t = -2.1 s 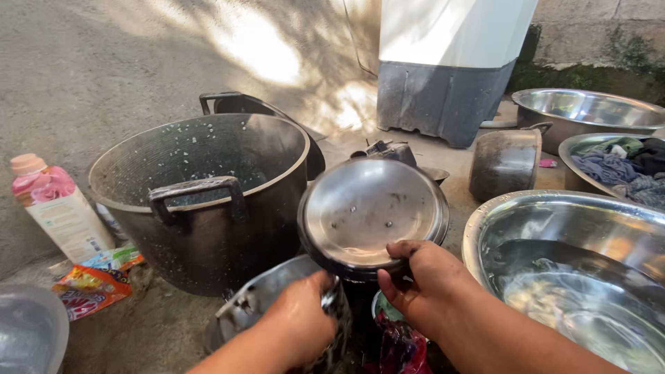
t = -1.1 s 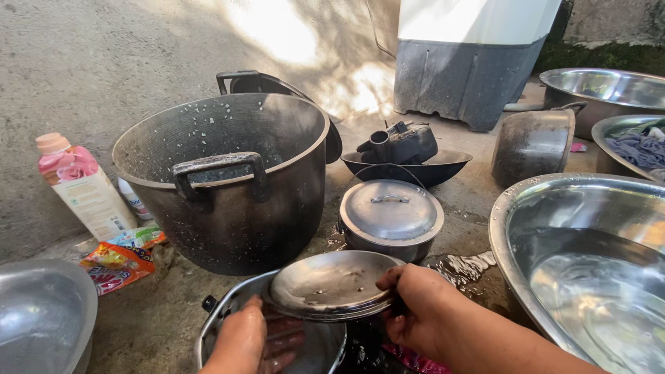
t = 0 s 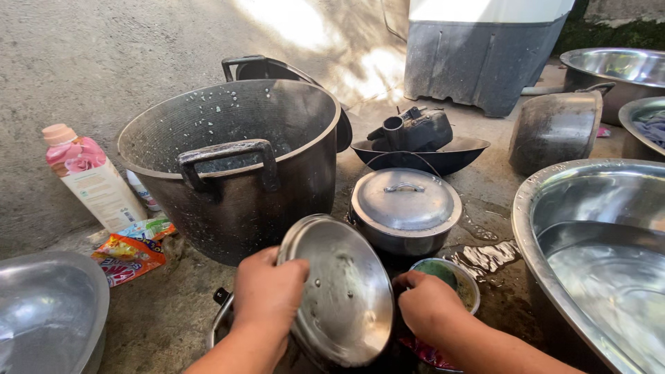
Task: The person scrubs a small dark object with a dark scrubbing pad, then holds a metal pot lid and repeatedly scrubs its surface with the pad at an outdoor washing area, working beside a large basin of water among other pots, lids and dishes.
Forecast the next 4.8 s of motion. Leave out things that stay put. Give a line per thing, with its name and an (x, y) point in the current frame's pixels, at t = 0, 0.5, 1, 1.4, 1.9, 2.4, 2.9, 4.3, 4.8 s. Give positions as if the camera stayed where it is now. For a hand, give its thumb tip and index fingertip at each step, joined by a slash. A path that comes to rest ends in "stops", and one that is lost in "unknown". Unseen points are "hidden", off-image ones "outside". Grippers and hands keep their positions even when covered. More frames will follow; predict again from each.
round metal pot lid: (338, 291) (382, 298) (409, 295) (411, 309) (418, 313) (439, 295) (388, 320) (395, 284) (395, 284)
dark steel wool scrubbing pad: hidden hidden hidden hidden hidden outside outside (473, 281) (456, 261)
crumpled red-pink wrapper: (431, 355) (431, 295) (447, 308) (451, 306) (446, 304) (457, 314) (447, 318) (468, 339) (468, 339)
left hand: (301, 274)/(310, 266) (357, 276)/(350, 231) (405, 307)/(383, 255) (432, 315)/(398, 288) (409, 322)/(376, 251) (447, 349)/(440, 297) outside/(430, 364) (468, 306)/(436, 273) (449, 280)/(434, 283)
right hand: (413, 303)/(394, 289) (423, 334)/(412, 320) (399, 339)/(405, 338) (409, 332)/(404, 327) (424, 342)/(414, 323) (437, 345)/(427, 332) (452, 359)/(440, 348) (455, 283)/(452, 271) (442, 279)/(455, 265)

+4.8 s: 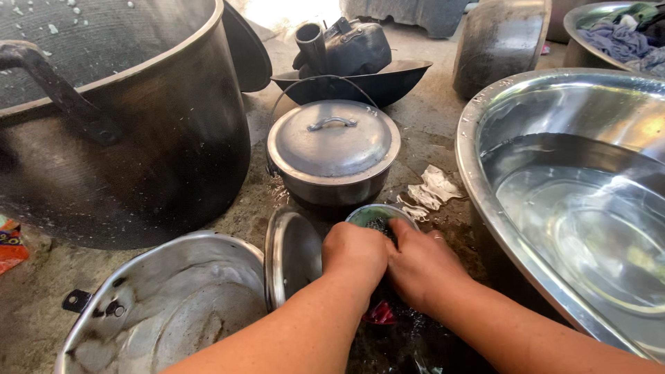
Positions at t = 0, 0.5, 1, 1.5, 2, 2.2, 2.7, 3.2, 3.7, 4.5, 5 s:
round metal pot lid: (293, 260) (293, 260) (330, 306) (307, 321) hidden hidden hidden hidden hidden hidden hidden
dark steel wool scrubbing pad: (380, 229) (363, 232) (341, 237) (297, 204) hidden hidden hidden hidden hidden hidden hidden
left hand: (384, 244)/(369, 248) (404, 252)/(386, 249) (303, 257)/(271, 207) (296, 254)/(304, 227) (106, 301)/(199, 184) (4, 353)/(128, 207) unknown
right hand: (377, 243)/(394, 224) (397, 229)/(391, 241) (371, 220)/(361, 211) (303, 179)/(328, 170) (317, 17)/(372, 40) (129, 53)/(248, 40) outside outside outside/(216, 39) (51, 118)/(103, 118) (97, 123)/(140, 98)

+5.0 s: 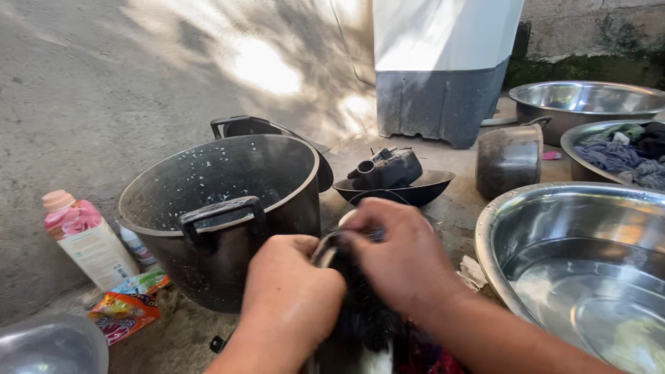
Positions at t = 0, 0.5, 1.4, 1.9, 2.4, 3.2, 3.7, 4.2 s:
round metal pot lid: (348, 312) (357, 311) (365, 316) (339, 336) (359, 320) (361, 321) (358, 333) (347, 341)
dark steel wool scrubbing pad: (366, 291) (391, 306) (401, 301) (354, 275) (378, 310) (388, 311) (368, 297) (345, 289)
left hand: (330, 271)/(335, 266) (333, 287)/(345, 276) (335, 302)/(350, 274) (335, 296)/(344, 282) (335, 304)/(348, 278) (335, 300)/(351, 279) (340, 298)/(346, 290) (336, 292)/(340, 287)
right hand: (340, 235)/(346, 225) (359, 242)/(368, 250) (366, 243)/(371, 245) (335, 262)/(342, 259) (353, 253)/(359, 249) (349, 256)/(351, 254) (356, 272)/(358, 263) (343, 276)/(343, 266)

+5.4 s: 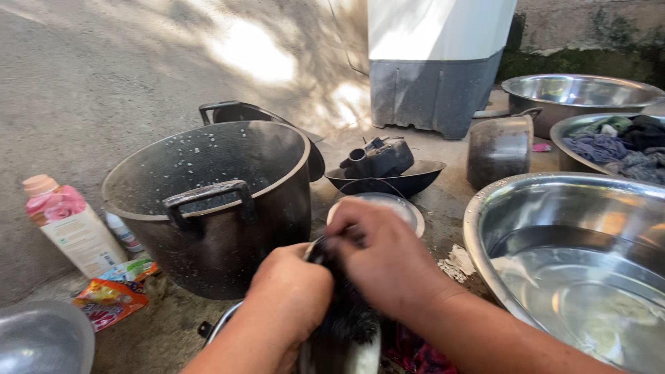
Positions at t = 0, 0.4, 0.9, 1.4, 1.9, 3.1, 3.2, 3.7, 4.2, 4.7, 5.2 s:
round metal pot lid: (341, 317) (345, 314) (358, 305) (351, 304) (352, 314) (335, 323) (338, 317) (355, 303) (342, 306) (345, 319) (344, 331)
dark steel wool scrubbing pad: (353, 301) (361, 293) (395, 299) (403, 305) (369, 299) (333, 281) (351, 307) (375, 292) (363, 301) (399, 331) (354, 321)
left hand: (323, 276)/(336, 256) (326, 272)/(342, 256) (332, 283)/(348, 262) (334, 293)/(345, 281) (330, 285)/(347, 259) (322, 276)/(335, 263) (320, 280)/(334, 261) (328, 283)/(347, 260) (327, 274)/(341, 256) (339, 306)/(340, 307) (338, 290)/(353, 278)
right hand: (330, 237)/(337, 234) (344, 231)/(350, 230) (353, 231)/(363, 232) (383, 231)/(381, 232) (344, 236)/(349, 231) (331, 248)/(328, 237) (335, 244)/(337, 234) (350, 231)/(356, 231) (338, 227)/(345, 222) (371, 255)/(364, 247) (327, 252)/(332, 246)

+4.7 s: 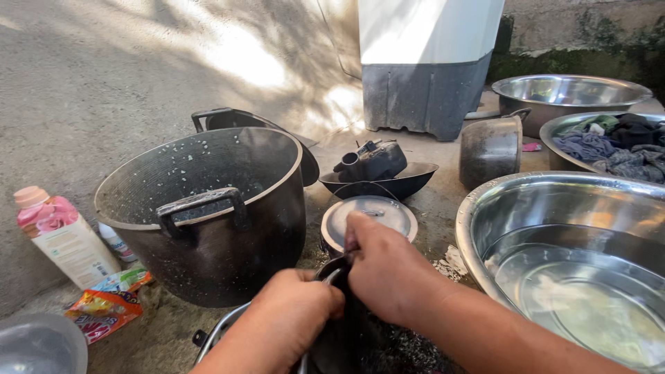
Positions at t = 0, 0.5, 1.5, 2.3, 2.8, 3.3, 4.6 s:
round metal pot lid: (341, 324) (340, 336) (336, 325) (335, 316) (326, 331) (350, 318) (341, 314)
dark steel wool scrubbing pad: (395, 335) (350, 326) (343, 310) (357, 301) (331, 289) (389, 324) (363, 309)
left hand: (334, 311)/(337, 312) (333, 295)/(348, 283) (317, 294)/(325, 271) (314, 297)/(329, 266) (313, 294)/(323, 269) (326, 316)/(340, 303) (318, 298)/(336, 271)
right hand: (366, 259)/(359, 251) (322, 257)/(327, 251) (327, 262)/(333, 263) (337, 246)/(340, 242) (317, 269)/(319, 266) (359, 259)/(358, 256) (350, 240)/(352, 231)

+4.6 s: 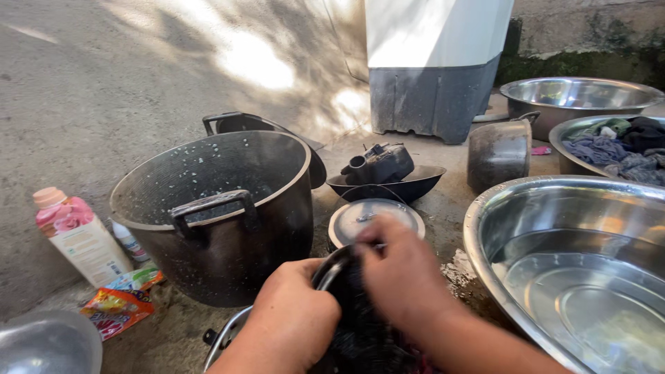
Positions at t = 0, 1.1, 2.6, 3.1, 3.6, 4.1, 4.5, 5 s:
round metal pot lid: (351, 317) (350, 310) (354, 306) (347, 303) (348, 306) (344, 302) (350, 306) (327, 317)
dark steel wool scrubbing pad: (372, 312) (385, 305) (399, 306) (389, 298) (386, 306) (380, 302) (379, 301) (356, 342)
left hand: (328, 301)/(345, 274) (329, 307)/(345, 268) (332, 316)/(351, 277) (328, 313)/(344, 280) (325, 306)/(346, 275) (326, 307)/(348, 271) (330, 311)/(349, 274) (334, 322)/(345, 308)
right hand: (359, 244)/(361, 234) (362, 233)/(367, 229) (364, 230)/(368, 235) (368, 233)/(370, 232) (368, 232)/(366, 222) (351, 233)/(351, 228) (363, 231)/(366, 233) (336, 263)/(331, 253)

